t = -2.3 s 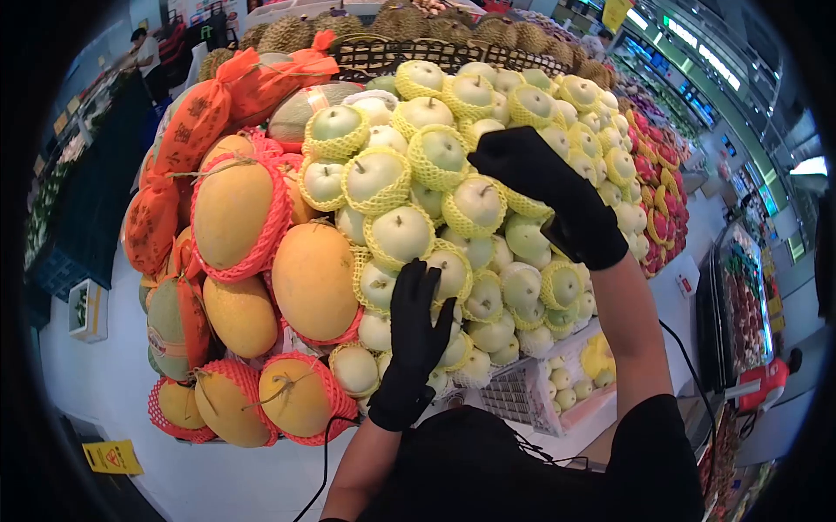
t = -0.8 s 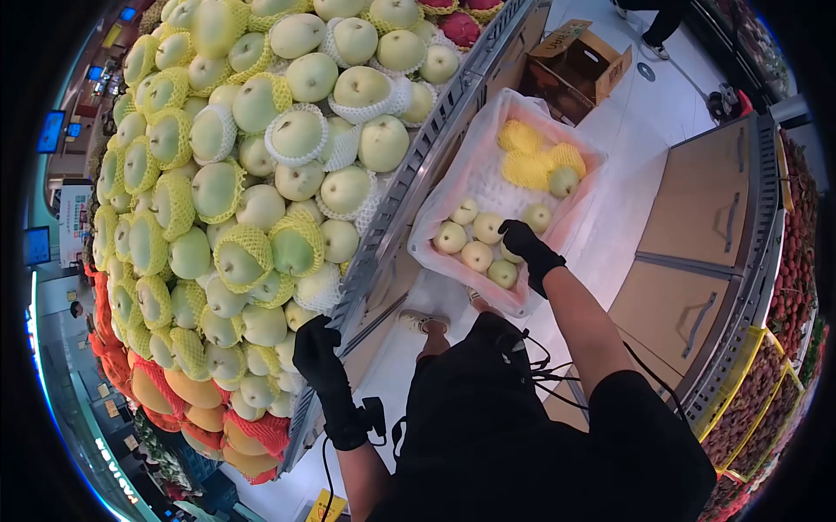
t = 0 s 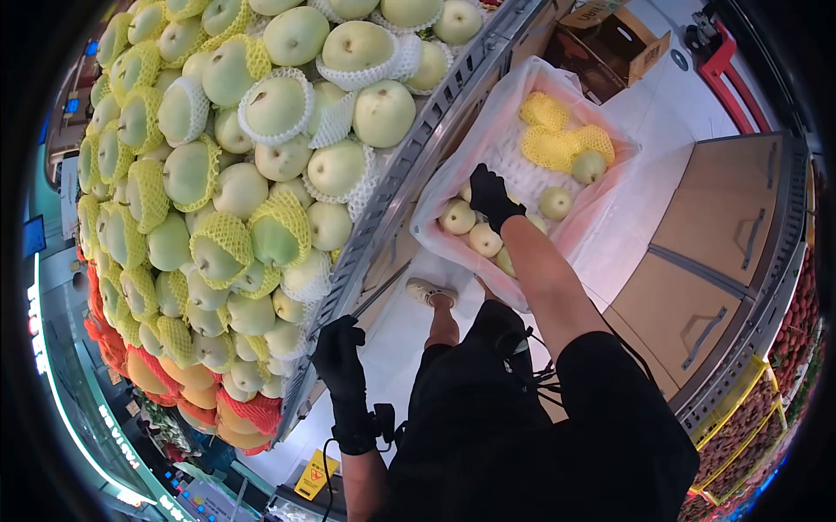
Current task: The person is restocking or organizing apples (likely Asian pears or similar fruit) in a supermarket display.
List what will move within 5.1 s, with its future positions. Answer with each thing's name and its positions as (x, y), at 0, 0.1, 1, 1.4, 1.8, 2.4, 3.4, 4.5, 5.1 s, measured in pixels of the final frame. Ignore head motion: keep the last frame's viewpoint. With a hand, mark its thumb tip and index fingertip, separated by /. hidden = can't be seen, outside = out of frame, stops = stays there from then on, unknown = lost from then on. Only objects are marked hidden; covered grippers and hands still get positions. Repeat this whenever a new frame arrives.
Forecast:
pale white-green melon: (469, 191) (471, 184) (471, 188) (329, 294) (273, 388) (252, 414) (220, 424) (208, 429) (217, 405)
left hand: (347, 329)/(351, 321) (348, 326)/(351, 318) (343, 316)/(344, 305) (358, 334)/(305, 290) (336, 364)/(255, 336) (268, 409)/(253, 365) (223, 396)/(238, 354) (257, 415)/(206, 367) (267, 386)/(204, 356)
right hand: (477, 203)/(477, 177) (474, 202)/(479, 170) (467, 199)/(479, 166) (348, 308)/(348, 220) (306, 385)/(275, 311) (336, 347)/(312, 320) (279, 415)/(210, 371) (247, 426)/(196, 345) (249, 377)/(226, 315)

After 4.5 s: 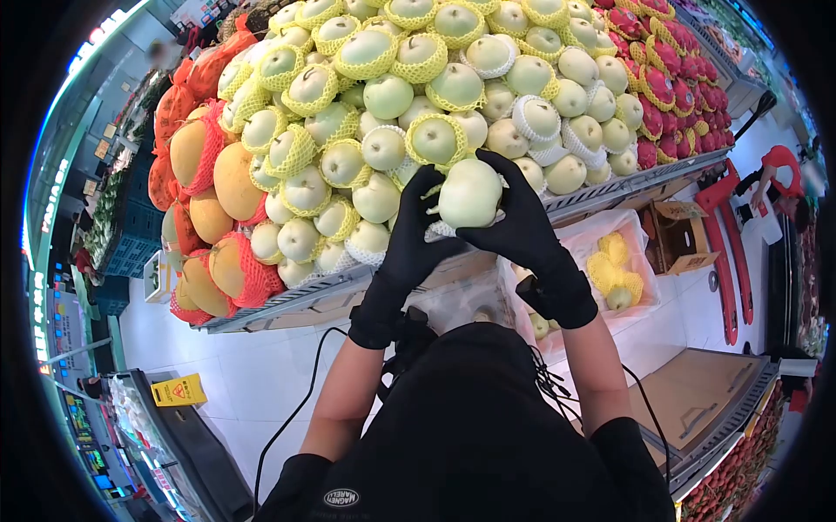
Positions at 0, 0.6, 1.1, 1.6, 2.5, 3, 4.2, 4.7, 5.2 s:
pale white-green melon: (470, 194) (447, 198) (456, 201) (457, 200) (479, 197) (461, 197) (451, 233) (434, 233) (377, 218)
yellow foam net sleeve: (609, 279) (609, 279) (609, 279) (609, 279) (609, 279) (609, 279) (609, 279) (614, 275) (604, 240)
left hand: (465, 232)/(438, 175) (473, 227)/(432, 170) (477, 227)/(432, 183) (480, 230)/(428, 175) (501, 227)/(458, 167) (495, 213)/(478, 186) (472, 248)/(451, 209) (462, 248)/(437, 209) (409, 230)/(380, 195)
right hand: (458, 230)/(478, 159) (471, 211)/(476, 171) (457, 223)/(474, 162) (456, 237)/(474, 167) (494, 222)/(504, 172) (509, 225)/(504, 208) (598, 270)/(609, 263) (606, 273)/(603, 276) (602, 256)/(608, 248)

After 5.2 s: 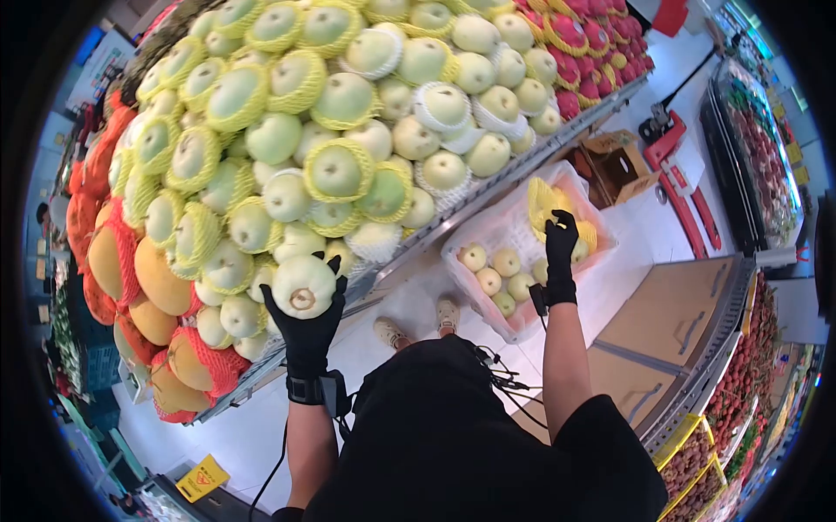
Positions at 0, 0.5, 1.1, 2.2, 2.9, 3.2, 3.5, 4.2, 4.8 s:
pale white-green melon: (303, 287) (230, 296) (201, 283) (188, 225) (197, 229) (222, 181) (227, 162) (193, 195) (192, 228)
yellow foam net sleeve: (545, 205) (471, 154) (253, 150) (184, 200) (158, 212) (186, 237) (193, 225) (180, 241) (162, 240)
left hand: (341, 288)/(297, 261) (224, 311)/(244, 275) (209, 305)/(205, 260) (205, 227)/(188, 211) (188, 242)/(171, 220) (184, 253)/(160, 233) (197, 250)/(166, 225) (206, 239)/(157, 221) (170, 251)/(183, 217)
right hand: (548, 223)/(552, 214) (501, 167)/(496, 155) (275, 154)/(267, 144) (221, 222)/(189, 188) (209, 265)/(185, 196) (223, 199)/(228, 173) (229, 159)/(228, 163) (196, 237)/(195, 161) (213, 263)/(186, 186)

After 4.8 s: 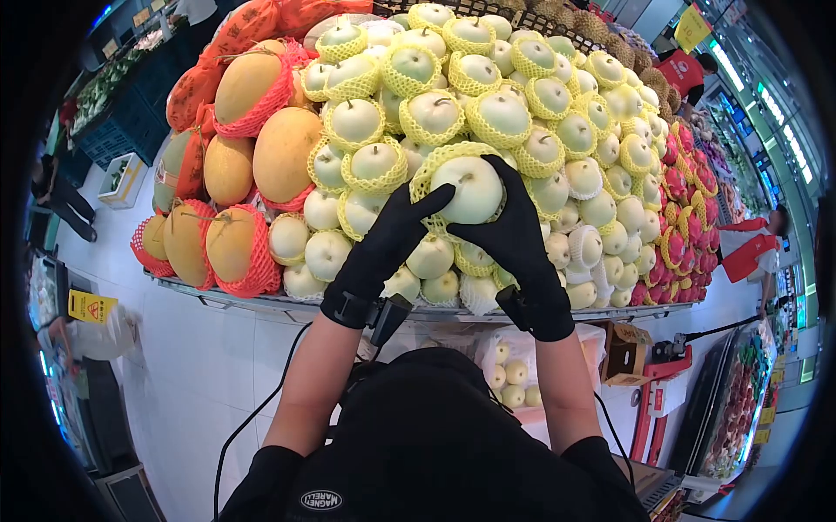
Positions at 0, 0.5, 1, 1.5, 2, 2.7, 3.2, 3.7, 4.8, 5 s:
pale white-green melon: (466, 191) (443, 183) (441, 186) (435, 194) (463, 186) (458, 191) (457, 188) (434, 184) (433, 215) (438, 210)
yellow foam net sleeve: (438, 167) (441, 153) (440, 156) (434, 169) (463, 186) (463, 190) (462, 185) (420, 181) (425, 217) (433, 211)
left hand: (449, 188)/(452, 169) (428, 193)/(430, 168) (424, 194)/(429, 165) (395, 168)/(420, 160) (459, 208)/(431, 153) (471, 231)/(425, 153) (474, 226)/(417, 151) (418, 185)/(445, 181) (460, 241)/(427, 177) (458, 220)/(437, 178)
right hand: (449, 227)/(486, 159) (463, 200)/(479, 150) (483, 183)/(479, 154) (470, 192)/(468, 158) (485, 192)/(481, 164) (492, 189)/(495, 153) (489, 191)/(489, 181) (450, 236)/(483, 154) (424, 256)/(423, 169) (433, 249)/(429, 176)

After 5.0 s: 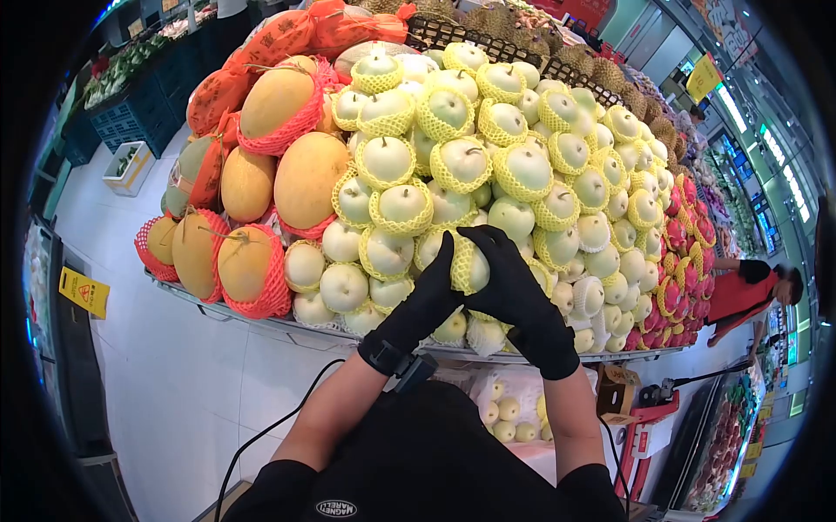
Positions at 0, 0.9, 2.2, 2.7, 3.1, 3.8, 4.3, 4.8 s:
pale white-green melon: (466, 262) (490, 140) (419, 58) (418, 55) (425, 56) stops
yellow foam net sleeve: (461, 262) (480, 139) (413, 60) (408, 57) (423, 67) stops
left hand: (488, 277)/(466, 230) (401, 235)/(393, 192) (399, 233)/(391, 193) (401, 232)/(391, 193) (403, 230)/(392, 194) (413, 227)/(393, 191) (421, 234)/(414, 196) (429, 250)/(420, 222)
right hand: (459, 300)/(464, 231) (465, 160)/(488, 106) (412, 75)/(410, 42) (411, 68)/(410, 29) (471, 73)/(483, 75) (493, 321)/(502, 331) (496, 368)/(500, 374) (522, 412)/(520, 410)

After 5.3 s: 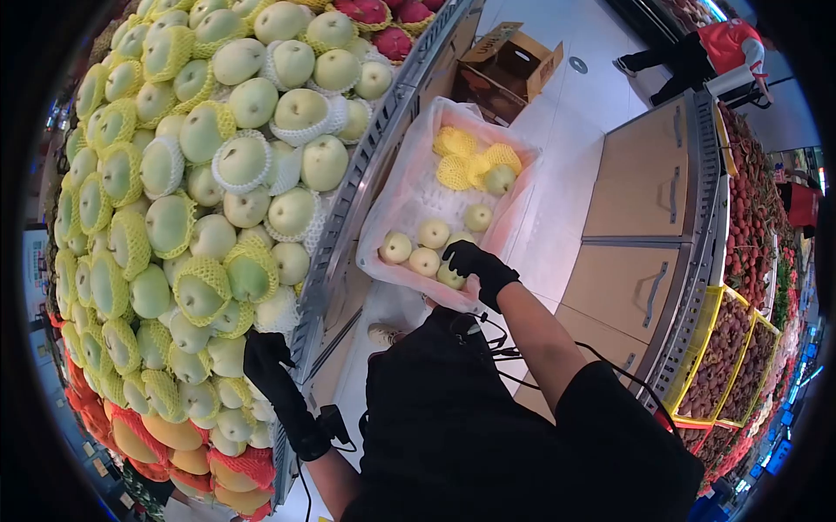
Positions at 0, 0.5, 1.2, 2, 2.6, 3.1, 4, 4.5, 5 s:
ribbed light green melon: (499, 179) (499, 179) (500, 176) (451, 172) (240, 334) (194, 382) (184, 413) (179, 417) (173, 426)
left hand: (250, 336)/(275, 344) (304, 306)/(311, 304) (333, 301)/(336, 299) (292, 316)/(294, 303) (239, 369)/(233, 324) (226, 406)/(168, 375) (218, 430)/(160, 419) (212, 439)/(162, 404) (198, 430)/(165, 410)
right hand: (452, 259)/(446, 257) (495, 202)/(496, 189) (487, 184)/(503, 166) (433, 194)/(459, 155) (255, 373)/(220, 293) (221, 411)/(177, 339) (211, 431)/(159, 370) (209, 444)/(151, 395) (199, 456)/(148, 405)

